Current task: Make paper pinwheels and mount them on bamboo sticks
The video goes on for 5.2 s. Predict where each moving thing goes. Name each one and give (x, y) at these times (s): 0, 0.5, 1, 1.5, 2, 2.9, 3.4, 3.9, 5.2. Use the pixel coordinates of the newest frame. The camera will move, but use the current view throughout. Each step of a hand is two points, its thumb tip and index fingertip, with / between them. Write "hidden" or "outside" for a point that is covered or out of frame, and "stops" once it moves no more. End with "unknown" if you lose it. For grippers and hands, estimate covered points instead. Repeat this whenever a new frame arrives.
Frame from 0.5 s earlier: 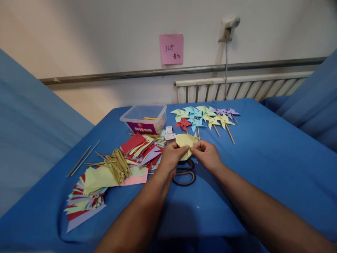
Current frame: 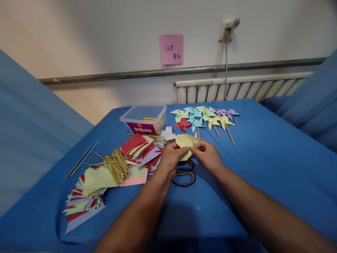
yellow paper pinwheel: (186, 145) (186, 145) (186, 144) (186, 144) (186, 144) (192, 152) (191, 147) (191, 148) (185, 146)
right hand: (190, 148)/(194, 151) (191, 147)/(195, 150) (190, 147)/(194, 151) (189, 149)/(194, 152) (189, 149)/(194, 151) (189, 151)/(192, 146) (191, 144)/(195, 141) (191, 145)/(193, 141) (189, 150)/(192, 152)

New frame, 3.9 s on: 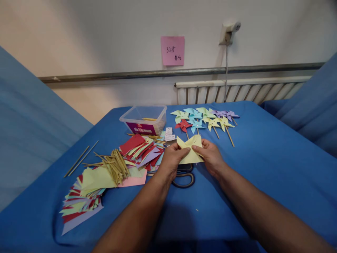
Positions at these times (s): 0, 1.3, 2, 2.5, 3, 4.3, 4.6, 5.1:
yellow paper pinwheel: (191, 149) (185, 147) (186, 148) (186, 149) (187, 149) (193, 160) (192, 148) (191, 150)
left hand: (193, 150)/(190, 145) (191, 151)/(189, 144) (193, 149)/(189, 145) (194, 149)/(190, 145) (194, 149)/(190, 145) (194, 164)/(192, 153) (192, 148)/(186, 142) (194, 151)/(192, 146)
right hand: (191, 146)/(194, 142) (189, 151)/(192, 153) (191, 149)/(194, 152) (191, 150)/(194, 152) (192, 150)/(194, 153) (191, 159)/(191, 154) (193, 144)/(196, 141) (192, 144)/(197, 143)

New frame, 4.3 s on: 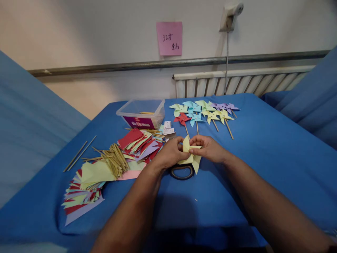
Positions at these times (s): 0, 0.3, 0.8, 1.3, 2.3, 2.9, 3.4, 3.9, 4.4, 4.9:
yellow paper pinwheel: (191, 153) (190, 141) (189, 143) (189, 143) (184, 140) (185, 141) stops
left hand: (192, 157)/(190, 146) (190, 141)/(184, 135) (192, 144)/(190, 140) (192, 145)/(189, 140) (188, 142)/(186, 137) (191, 142)/(187, 138) (192, 142)/(188, 138) stops
right hand: (189, 152)/(189, 147) (191, 137)/(194, 135) (190, 138)/(195, 137) (190, 138)/(194, 136) (189, 147)/(190, 146) (188, 143)/(193, 145) stops

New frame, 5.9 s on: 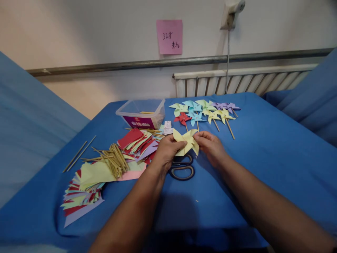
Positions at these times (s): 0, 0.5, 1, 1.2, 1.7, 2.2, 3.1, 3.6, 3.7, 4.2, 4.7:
yellow paper pinwheel: (187, 142) (189, 143) (190, 143) (189, 144) (159, 124) (156, 123) (156, 124) (163, 125) (164, 124) (166, 126) (168, 126)
small metal pin: hidden hidden hidden hidden hidden hidden (175, 138) (193, 142) (190, 145) hidden hidden
left hand: (191, 143)/(187, 139) (192, 145)/(188, 139) (193, 145)/(191, 141) (193, 146)/(191, 142) (163, 127)/(158, 124) (161, 127)/(157, 126) (160, 127)/(156, 127) (167, 128)/(163, 127) (167, 128)/(163, 126) (171, 129)/(166, 126) (172, 129)/(168, 127)
right hand: (193, 138)/(195, 139) (190, 142)/(190, 143) (188, 142)/(190, 144) (188, 143)/(190, 144) (188, 142)/(189, 142) (171, 144)/(169, 144) (177, 138)/(176, 141) (195, 145)/(193, 146) (192, 146)/(191, 147) (194, 147)/(194, 151) (202, 143)/(199, 145)

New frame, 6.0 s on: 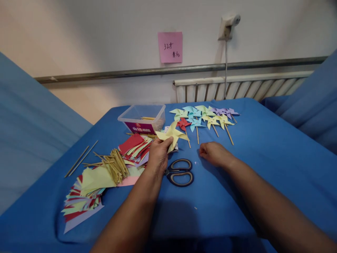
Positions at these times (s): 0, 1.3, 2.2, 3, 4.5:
yellow paper pinwheel: (172, 135) (186, 144) stops
left hand: (176, 137)/(172, 136) (190, 146)/(188, 145) (191, 147)/(189, 146) stops
right hand: (204, 155)/(202, 157) (192, 147)/(191, 147) stops

